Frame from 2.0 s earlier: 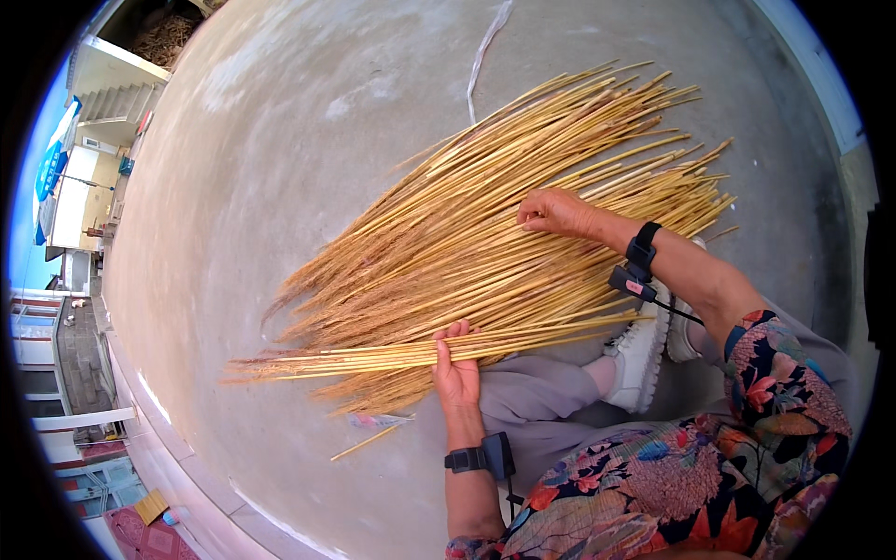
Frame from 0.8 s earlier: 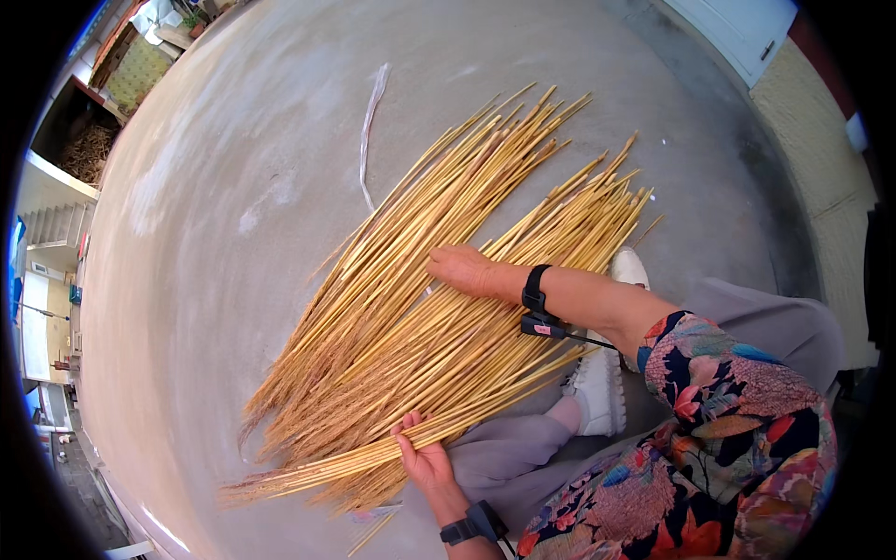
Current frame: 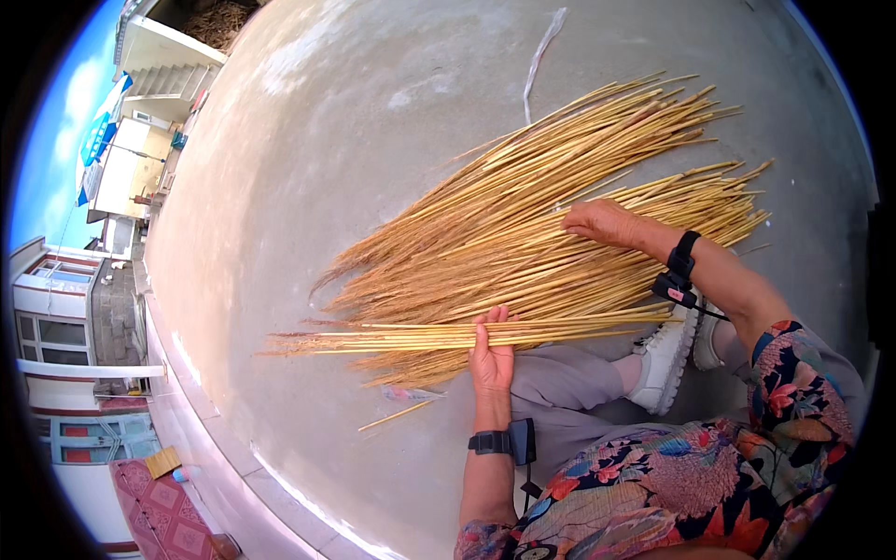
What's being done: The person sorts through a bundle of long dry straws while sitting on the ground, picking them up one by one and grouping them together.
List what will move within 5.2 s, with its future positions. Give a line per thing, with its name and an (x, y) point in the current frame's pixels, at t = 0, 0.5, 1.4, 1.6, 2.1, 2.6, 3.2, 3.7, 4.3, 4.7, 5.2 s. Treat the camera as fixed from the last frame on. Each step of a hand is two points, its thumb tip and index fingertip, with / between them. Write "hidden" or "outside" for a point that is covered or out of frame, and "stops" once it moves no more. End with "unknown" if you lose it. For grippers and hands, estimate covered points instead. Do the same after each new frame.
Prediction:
small bunch of long dry straws: (462, 336) (436, 362) (460, 358) stops
left hand: (479, 325)/(484, 317) (476, 344)/(481, 334) (463, 350)/(468, 339) (466, 349)/(469, 339) (463, 348)/(465, 338) (461, 349)/(464, 340) (460, 352)/(463, 343) (466, 352)/(469, 341) stops
right hand: (573, 231)/(569, 228) (579, 200)/(568, 194) (577, 245)/(569, 231) (579, 257)/(571, 237) (584, 272)/(576, 257) (581, 264)/(578, 259) (572, 272)/(573, 264) (574, 238)/(564, 231) (588, 254)/(576, 250) (587, 256)/(577, 248) (580, 237)/(573, 230)

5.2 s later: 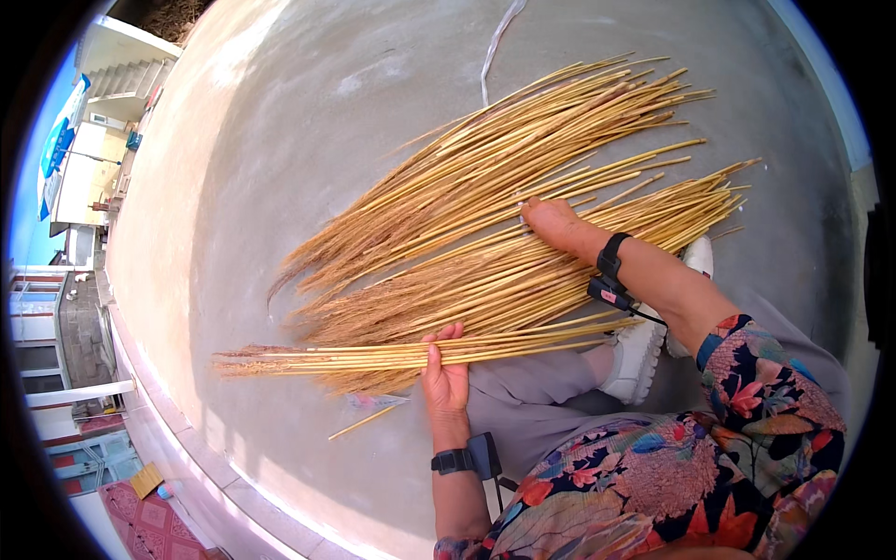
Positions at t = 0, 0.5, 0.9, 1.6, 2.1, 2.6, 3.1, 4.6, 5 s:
small bunch of long dry straws: (423, 354) (416, 351) (416, 349) (421, 344) (421, 312) (485, 269) (491, 257) (475, 277) (475, 275)
left hand: (431, 346)/(432, 335) (433, 341)/(434, 330) (432, 338)/(433, 325) (435, 329)/(436, 319) (435, 299)/(440, 293) (483, 254)/(497, 259) (494, 247)/(505, 249) (521, 258)/(528, 250) (519, 258)/(525, 249)
right hand: (538, 223)/(531, 217) (549, 210)/(549, 203) (559, 210)/(558, 205) (559, 217)/(553, 207) (547, 299)/(536, 281) (574, 257)/(561, 235) (538, 220)/(531, 202) (541, 197)/(536, 192) (549, 207)/(548, 203)

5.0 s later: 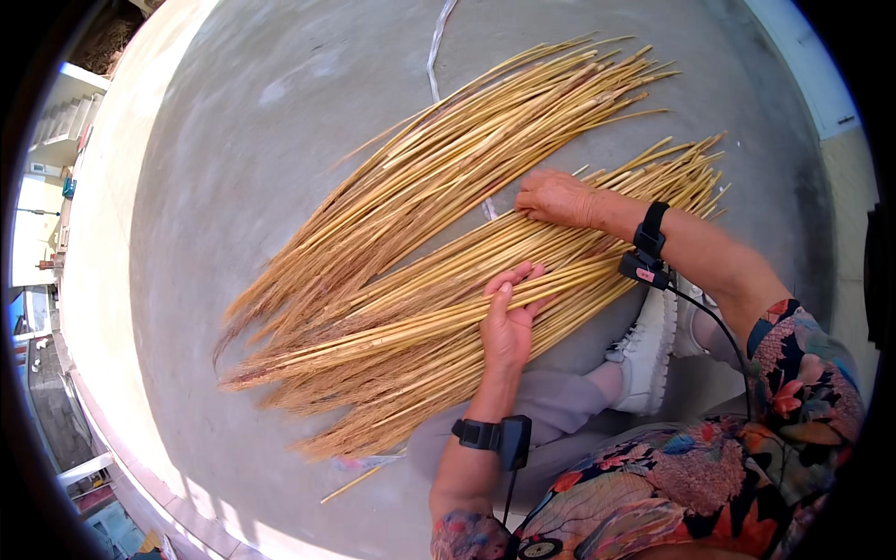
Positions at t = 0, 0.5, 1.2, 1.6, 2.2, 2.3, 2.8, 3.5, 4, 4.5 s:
small bunch of long dry straws: (455, 316) (457, 316) (474, 312) (471, 315) (478, 313) (477, 312) (480, 313) (475, 315) (421, 327) (401, 351)
left hand: (507, 286)/(513, 274) (509, 287)/(516, 275) (503, 290)/(507, 281) (501, 289)/(509, 280) (504, 288)/(509, 277) (505, 288)/(508, 275) (508, 288)/(517, 278) (509, 287)/(517, 274) (418, 306)/(419, 281) (383, 348)/(373, 324)
right hand: (529, 214)/(527, 209) (532, 226)/(525, 222) (511, 165)/(507, 161) (524, 204)/(520, 200) (526, 216)/(519, 212) (525, 220)/(516, 214) (544, 216)/(536, 207) (553, 195)/(549, 191) (485, 285)/(476, 277) (531, 240)/(522, 230)

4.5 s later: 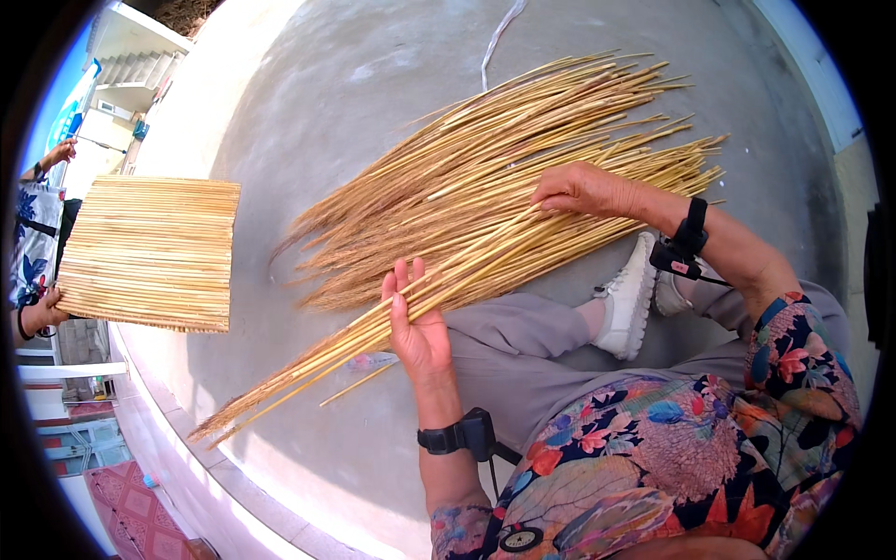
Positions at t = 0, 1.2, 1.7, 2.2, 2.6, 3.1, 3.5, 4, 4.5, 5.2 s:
small bunch of long dry straws: (413, 301) (400, 317) (401, 301) (363, 213) (362, 228) (364, 239) (352, 237) (313, 224) (303, 280) (314, 307)
square woven straw mat: (151, 252) (151, 252) (151, 252) (151, 252) (316, 386) (314, 391) (300, 401) (273, 502) outside outside
left hand: (396, 296)/(389, 272) (455, 271)/(462, 259) (456, 264)/(470, 255) (374, 354)/(380, 338) (386, 448)/(398, 447) (376, 436)/(383, 424) (369, 427)/(372, 412) (350, 503)/(346, 491) outside outside/(396, 555)
right hand: (547, 210)/(540, 201) (566, 245)/(544, 232) (565, 254)/(557, 238) (570, 225)/(572, 214) (557, 226)/(561, 216) (558, 233)/(558, 222) (544, 230)/(543, 218) (497, 210)/(490, 200) (471, 234)/(458, 223) (471, 241)/(460, 229)

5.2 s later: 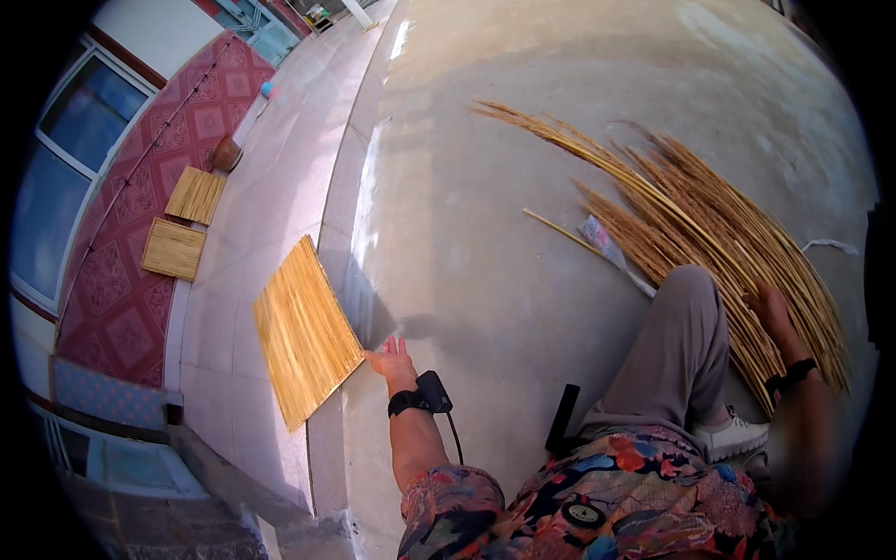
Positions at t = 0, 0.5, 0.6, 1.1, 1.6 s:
small bunch of long dry straws: (647, 190) (609, 175) (615, 168) (666, 208) (738, 237)
left hand: (361, 351)/(376, 350) (719, 243)/(719, 238) (720, 225)/(725, 230) (699, 203)/(708, 214) (758, 244)/(765, 249)
right hand: (749, 298)/(751, 286) (738, 303)/(743, 292) (738, 297)/(745, 286) (751, 326)/(760, 297) (762, 340)/(769, 332)

